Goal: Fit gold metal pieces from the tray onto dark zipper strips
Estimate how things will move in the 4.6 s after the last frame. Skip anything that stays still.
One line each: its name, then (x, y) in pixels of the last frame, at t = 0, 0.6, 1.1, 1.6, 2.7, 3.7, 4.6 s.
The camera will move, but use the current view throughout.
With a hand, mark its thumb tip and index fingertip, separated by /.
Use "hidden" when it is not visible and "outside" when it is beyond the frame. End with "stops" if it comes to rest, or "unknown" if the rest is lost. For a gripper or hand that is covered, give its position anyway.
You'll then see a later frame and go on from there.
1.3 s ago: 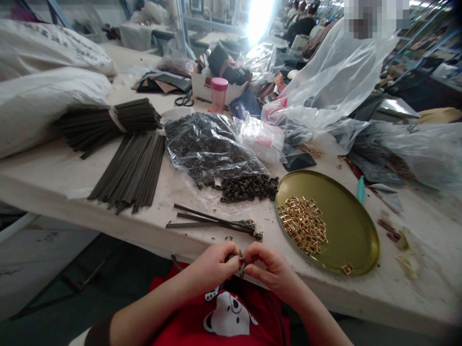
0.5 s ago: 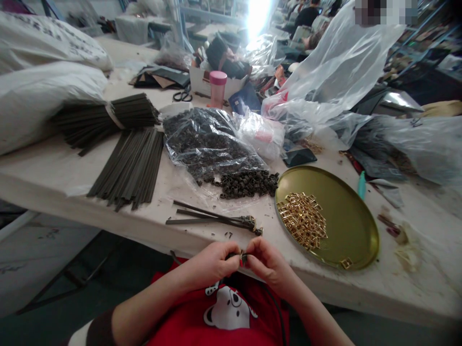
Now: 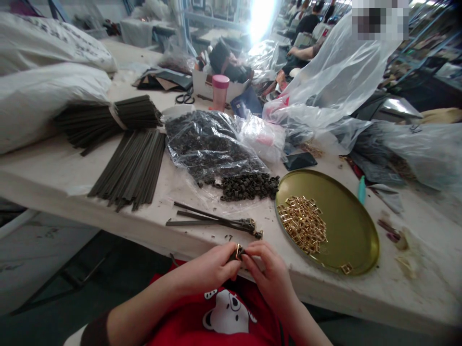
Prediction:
dark strip: (235, 257) (237, 260) (242, 251) (232, 239) (222, 233) (230, 235) (234, 236)
gold metal buckle: (239, 252) (240, 253) hidden hidden hidden hidden (236, 233)
small dark keeper loop: hidden hidden hidden hidden (247, 202) (233, 233) (238, 236)
left hand: (237, 265)/(239, 269) (235, 258)/(244, 261) (245, 258)/(256, 247) (240, 241)/(243, 242) (234, 234)/(235, 235) (231, 238)/(239, 235) (232, 244)/(239, 221)
right hand: (246, 258)/(244, 257) (248, 261)/(242, 258) (246, 249)/(250, 237) (257, 204)/(255, 205) (249, 202)/(249, 206) (238, 235)/(231, 232) (242, 233)/(239, 231)

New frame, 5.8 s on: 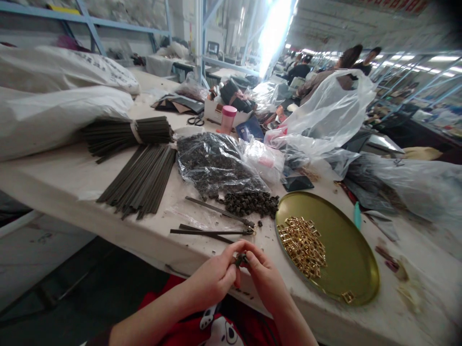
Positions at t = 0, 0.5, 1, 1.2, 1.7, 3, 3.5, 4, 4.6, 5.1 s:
dark strip: (238, 260) (234, 266) (235, 272) (237, 274) (239, 273) (242, 279) (239, 285) (239, 298) (240, 307) (240, 310)
gold metal buckle: (240, 259) (242, 261) (245, 264) (249, 268) (246, 272) (254, 281) (246, 285) (246, 297) (251, 311) (255, 314)
small dark keeper loop: (244, 260) hidden hidden hidden (241, 274) hidden hidden hidden (245, 309) (248, 312)
left hand: (235, 267)/(245, 245) (230, 276)/(239, 238) (232, 279)/(243, 253) (232, 282)/(243, 252) (236, 278)/(247, 269) (240, 284)/(238, 300) (234, 285)/(237, 297) (233, 295)/(235, 310) (239, 315)/(243, 323) (238, 315)/(245, 327)
right hand: (247, 254)/(240, 244) (241, 267)/(233, 252) (245, 264)/(240, 263) (243, 267)/(239, 265) (250, 270)/(242, 268) (248, 280)/(240, 277) (254, 281)/(243, 282) (252, 299)/(251, 297) (254, 312)/(261, 310) (254, 320)/(263, 312)

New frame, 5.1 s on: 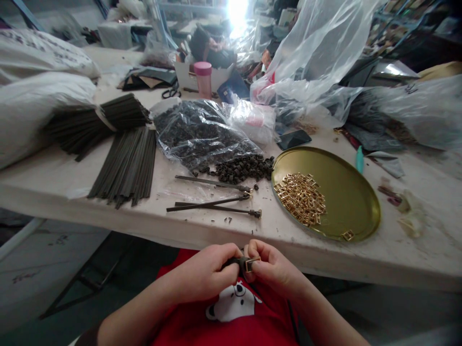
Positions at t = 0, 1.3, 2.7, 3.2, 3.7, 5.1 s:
dark strip: (235, 263) (238, 282) hidden hidden hidden hidden
gold metal buckle: (250, 264) (252, 277) hidden hidden hidden hidden
small dark keeper loop: (243, 264) (249, 296) hidden hidden hidden hidden
left hand: (233, 268)/(241, 276) (242, 301)/(239, 315) unknown
right hand: (248, 269)/(258, 262) (251, 305)/(261, 287) unknown

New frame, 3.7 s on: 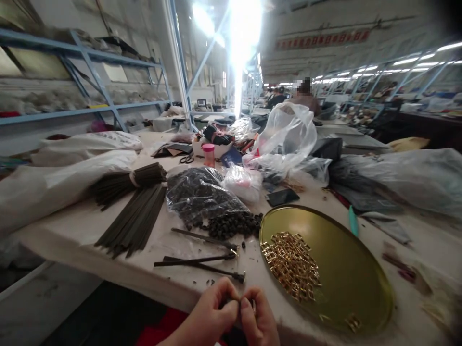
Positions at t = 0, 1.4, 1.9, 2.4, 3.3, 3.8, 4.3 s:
dark strip: hidden hidden hidden hidden (218, 264) (197, 254) (197, 254)
right hand: (241, 300)/(241, 309) (208, 323)/(205, 308) unknown

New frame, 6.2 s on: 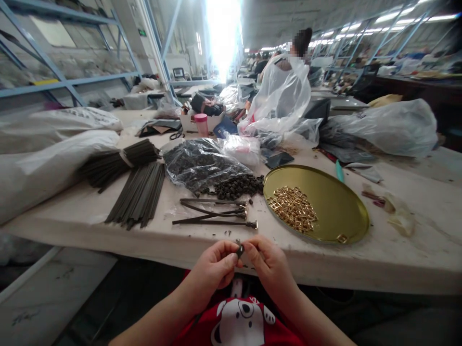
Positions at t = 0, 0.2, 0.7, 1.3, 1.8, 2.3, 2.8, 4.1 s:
dark strip: (239, 252) (235, 247) (236, 246) (239, 237) (240, 238) (234, 230) (231, 222) (236, 233)
small dark keeper loop: hidden hidden hidden hidden hidden hidden (252, 199) (242, 238)
left hand: (242, 255)/(239, 257) (238, 248)/(235, 252) (237, 244)/(236, 246) (236, 241)/(241, 241) (237, 245)/(243, 243) (232, 236)/(235, 236) (229, 227)/(233, 227) (239, 239)/(240, 243)
right hand: (245, 248)/(243, 255) (238, 244)/(235, 253) (241, 242)/(236, 245) (244, 224)/(250, 241) (247, 225)/(252, 243) (262, 199)/(261, 200) (252, 201)/(252, 202) (242, 242)/(241, 244)

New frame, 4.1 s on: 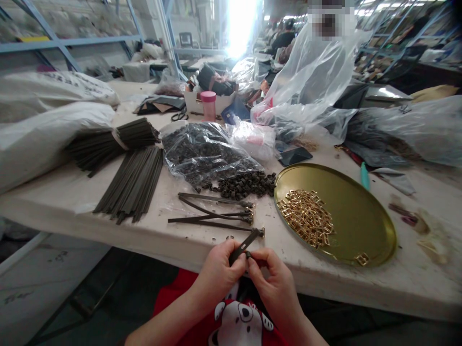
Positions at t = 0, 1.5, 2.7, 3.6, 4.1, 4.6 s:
dark strip: (241, 248) (247, 257) (250, 256) (245, 229) (249, 243) (235, 241)
gold metal buckle: hidden hidden hidden (273, 205) (255, 257) (250, 244)
small dark keeper loop: (248, 255) (259, 255) hidden hidden hidden hidden
left hand: (245, 256)/(246, 261) (244, 265)/(246, 279) (242, 263)/(245, 265) (246, 235)/(239, 250) (253, 251)/(246, 265) (249, 245)/(246, 253)
right hand: (248, 261)/(247, 261) (259, 253)/(260, 256) (237, 264)/(236, 264) (276, 207)/(276, 209) (254, 259)/(254, 262) (253, 249)/(250, 239)

